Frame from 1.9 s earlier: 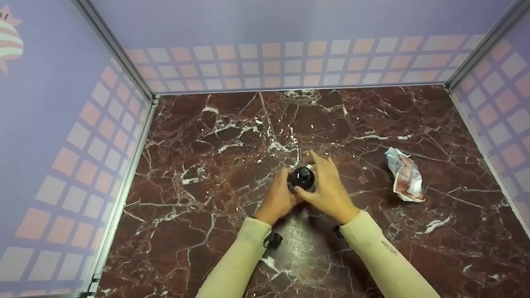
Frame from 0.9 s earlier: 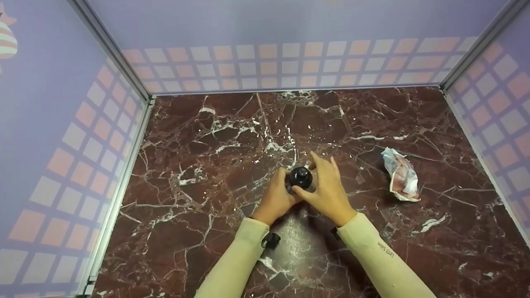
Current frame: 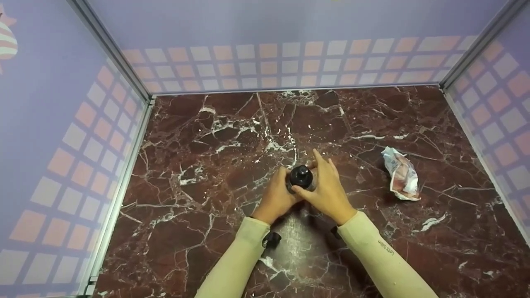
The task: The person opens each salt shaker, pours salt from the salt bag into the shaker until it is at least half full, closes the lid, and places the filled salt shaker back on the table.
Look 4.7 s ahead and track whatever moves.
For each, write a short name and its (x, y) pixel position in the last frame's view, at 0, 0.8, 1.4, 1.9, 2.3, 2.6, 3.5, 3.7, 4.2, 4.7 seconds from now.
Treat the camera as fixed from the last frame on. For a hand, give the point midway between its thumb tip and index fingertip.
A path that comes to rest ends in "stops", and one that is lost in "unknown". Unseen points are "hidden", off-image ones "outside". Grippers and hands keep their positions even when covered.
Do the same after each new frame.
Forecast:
black shaker lid: (301, 176) (301, 177) (311, 170) (343, 176) (349, 181) (350, 188) stops
clear glass salt shaker jar: (291, 187) (293, 187) (296, 183) (300, 181) stops
right hand: (302, 165) (302, 166) (312, 163) (340, 172) (346, 179) (347, 184) stops

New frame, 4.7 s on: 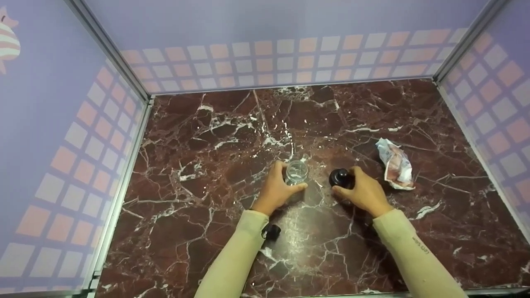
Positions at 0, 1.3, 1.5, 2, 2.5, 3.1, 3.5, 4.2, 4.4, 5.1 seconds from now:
white plastic salt bag: (396, 165) (393, 159) (393, 162) (406, 163) (398, 168) (372, 176) (355, 175) (337, 174) (333, 175) (331, 170)
right hand: (339, 177) (394, 160) (397, 164) (420, 162) (420, 160) (394, 166) (372, 162) (349, 160) (343, 158) (339, 152)

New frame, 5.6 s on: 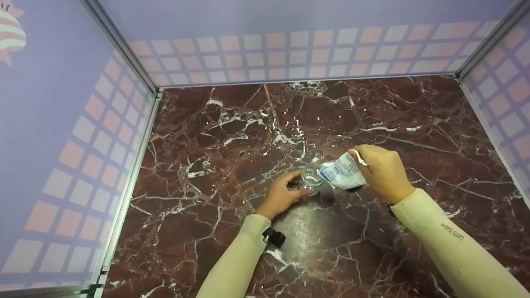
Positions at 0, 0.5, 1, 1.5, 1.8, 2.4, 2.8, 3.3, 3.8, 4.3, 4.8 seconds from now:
right hand: (349, 152) (349, 147) (355, 149) (355, 149) (353, 148) (354, 147) (354, 145) (354, 147) (353, 147) (352, 147) (353, 143)

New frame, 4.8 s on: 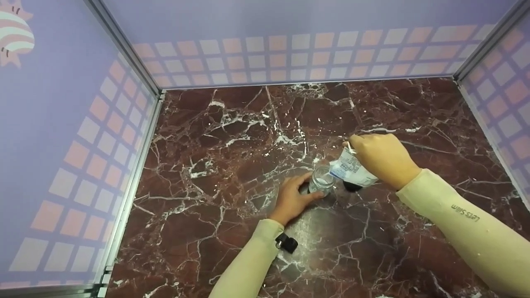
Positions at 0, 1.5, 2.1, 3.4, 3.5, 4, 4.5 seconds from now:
left hand: (316, 179) (316, 180) (314, 179) (326, 174) stops

